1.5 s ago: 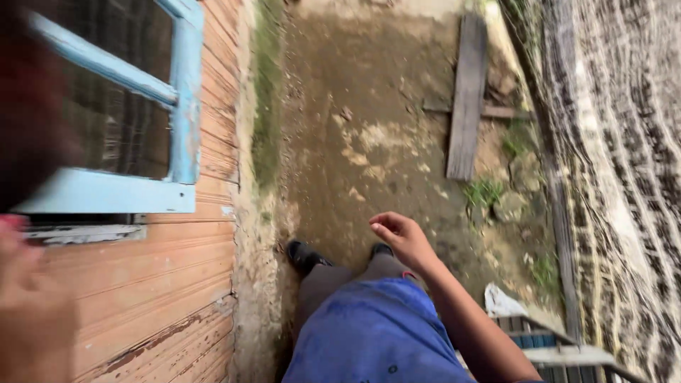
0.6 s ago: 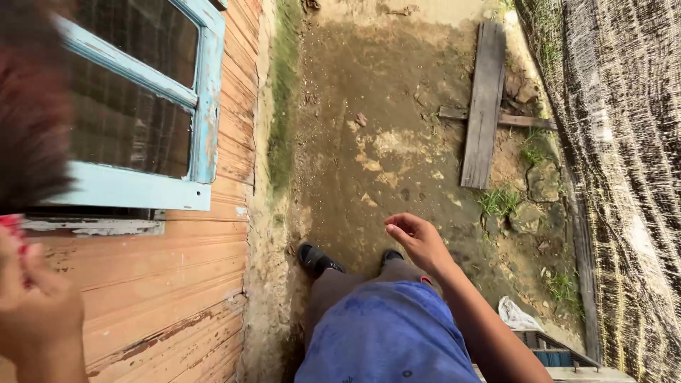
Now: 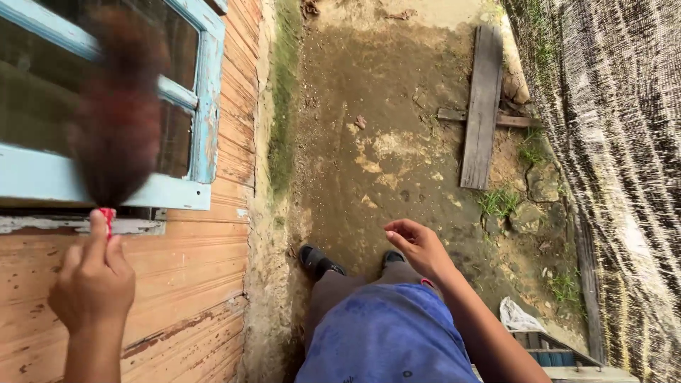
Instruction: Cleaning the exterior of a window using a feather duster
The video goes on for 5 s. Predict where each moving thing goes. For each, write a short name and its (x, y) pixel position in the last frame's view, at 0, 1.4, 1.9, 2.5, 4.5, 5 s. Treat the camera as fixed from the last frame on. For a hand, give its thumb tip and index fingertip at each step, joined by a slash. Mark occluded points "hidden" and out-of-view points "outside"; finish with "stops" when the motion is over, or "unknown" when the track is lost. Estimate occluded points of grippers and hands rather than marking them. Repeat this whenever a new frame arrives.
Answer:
brown feather duster with red handle: (115, 133) (91, 125) (144, 141) (192, 142) (126, 36) outside
left hand: (114, 239)/(97, 214) (99, 234)/(80, 206) (132, 230)/(123, 202) (185, 218)/(177, 191) unknown
right hand: (387, 234)/(384, 232) (393, 234)/(389, 232) (393, 234)/(389, 232) (389, 232)/(386, 230) (187, 102)/(195, 109) (142, 25)/(158, 40)

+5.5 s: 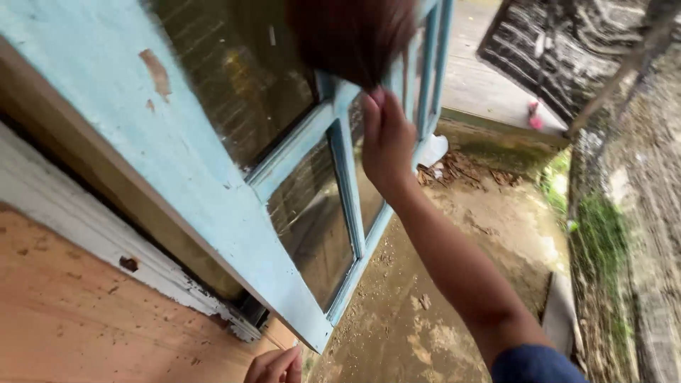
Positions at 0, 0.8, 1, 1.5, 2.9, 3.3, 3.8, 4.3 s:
brown feather duster with red handle: (356, 32) (387, 196) (385, 246) (379, 279) (405, 196) (420, 177) (438, 143) (442, 116)
left hand: (297, 358)/(298, 348) (302, 381)/(307, 377) outside/(337, 365) outside/(385, 378) (379, 242)/(377, 218) (400, 210)/(398, 191) (419, 178)/(417, 162) (424, 150)/(421, 133)
right hand: (372, 103)/(371, 107) (387, 259)/(381, 280) (391, 304)/(384, 326) (386, 358)/(365, 357) outside (535, 354)/(520, 355) (530, 296)/(519, 299) (547, 268)/(535, 272)

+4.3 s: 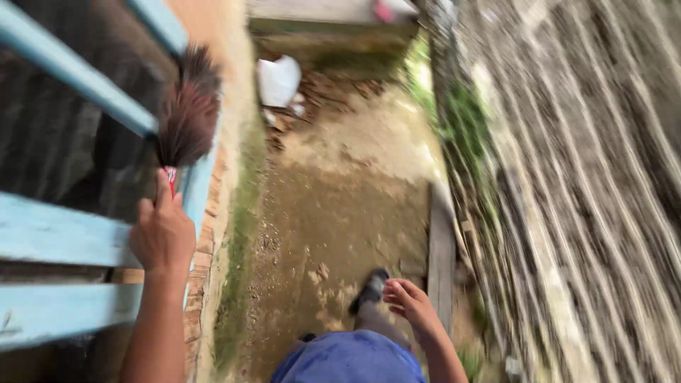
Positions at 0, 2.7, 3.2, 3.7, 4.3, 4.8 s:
brown feather duster with red handle: (186, 126) (86, 54) (179, 157) (110, 140) (206, 95) (208, 89)
left hand: (178, 198)/(159, 171) (239, 89)/(209, 106) (271, 128)/(271, 117) (298, 153)/(287, 156) (295, 84)/(283, 84) (304, 70)/(288, 71)
right hand: (394, 283)/(385, 285) (282, 96)/(269, 101) (270, 138)/(258, 151) (159, 70)/(133, 74) (239, 46)/(226, 47) (244, 43)/(232, 46)

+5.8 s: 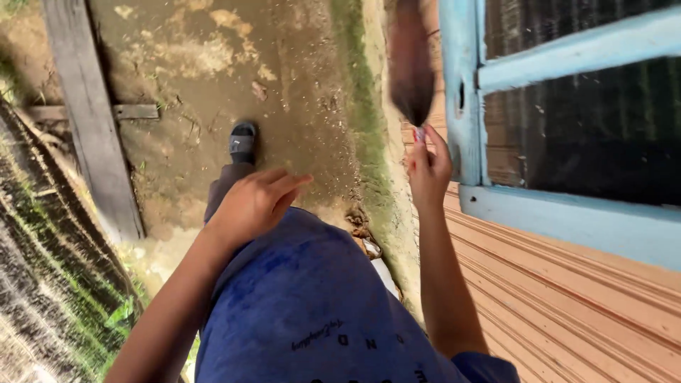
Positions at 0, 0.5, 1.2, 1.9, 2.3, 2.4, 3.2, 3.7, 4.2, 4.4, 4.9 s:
brown feather duster with red handle: (412, 64) (445, 185) (488, 312) (440, 278) (426, 261) (428, 258) (377, 219) outside outside outside outside
left hand: (296, 192)/(308, 181) (334, 213)/(344, 207) (447, 155)/(440, 154) (422, 115)/(425, 125) (441, 124)/(431, 132) (455, 129)/(436, 135) (324, 185)/(324, 181) (291, 161)/(297, 160) (263, 75)/(265, 80) (236, 31)/(243, 40) (197, 19)/(205, 22)
right hand: (421, 142)/(428, 125) (424, 257)/(411, 257) (435, 344)/(414, 346) (404, 320)/(387, 321) (400, 315)/(392, 312) (402, 314)/(398, 310) (392, 244)/(388, 256) (546, 199)/(512, 185) (628, 20)/(599, 20) (445, 54)/(443, 68) outside

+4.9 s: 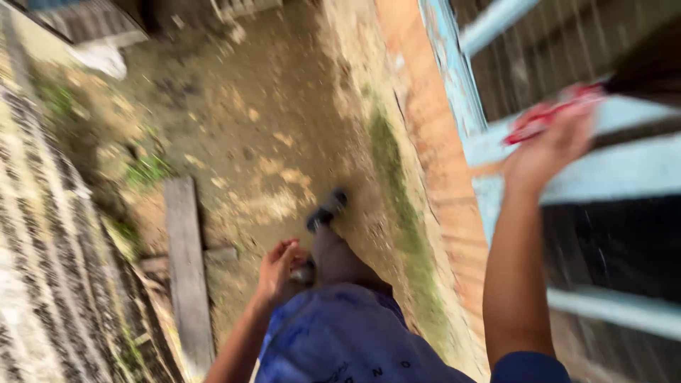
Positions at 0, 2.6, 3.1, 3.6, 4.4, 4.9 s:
brown feather duster with red handle: (644, 77) outside outside (428, 7) outside outside
right hand: (565, 113)/(543, 115) outside (542, 45)/(539, 67) outside outside outside

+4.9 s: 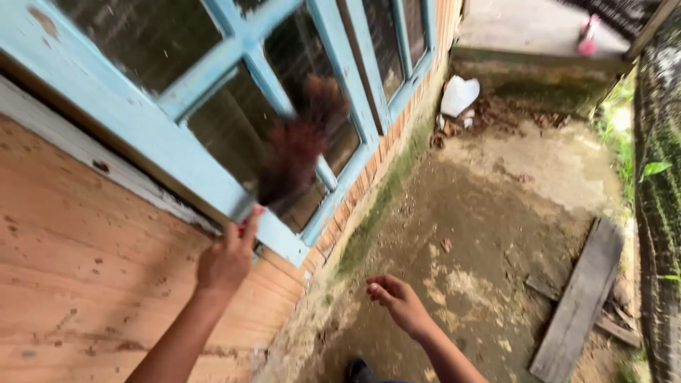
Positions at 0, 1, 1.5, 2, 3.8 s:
brown feather duster with red handle: (293, 157) outside outside outside outside
left hand: (238, 238)/(257, 209) (111, 24)/outside outside outside outside
right hand: (371, 286)/(365, 283) (387, 264)/(381, 264) unknown

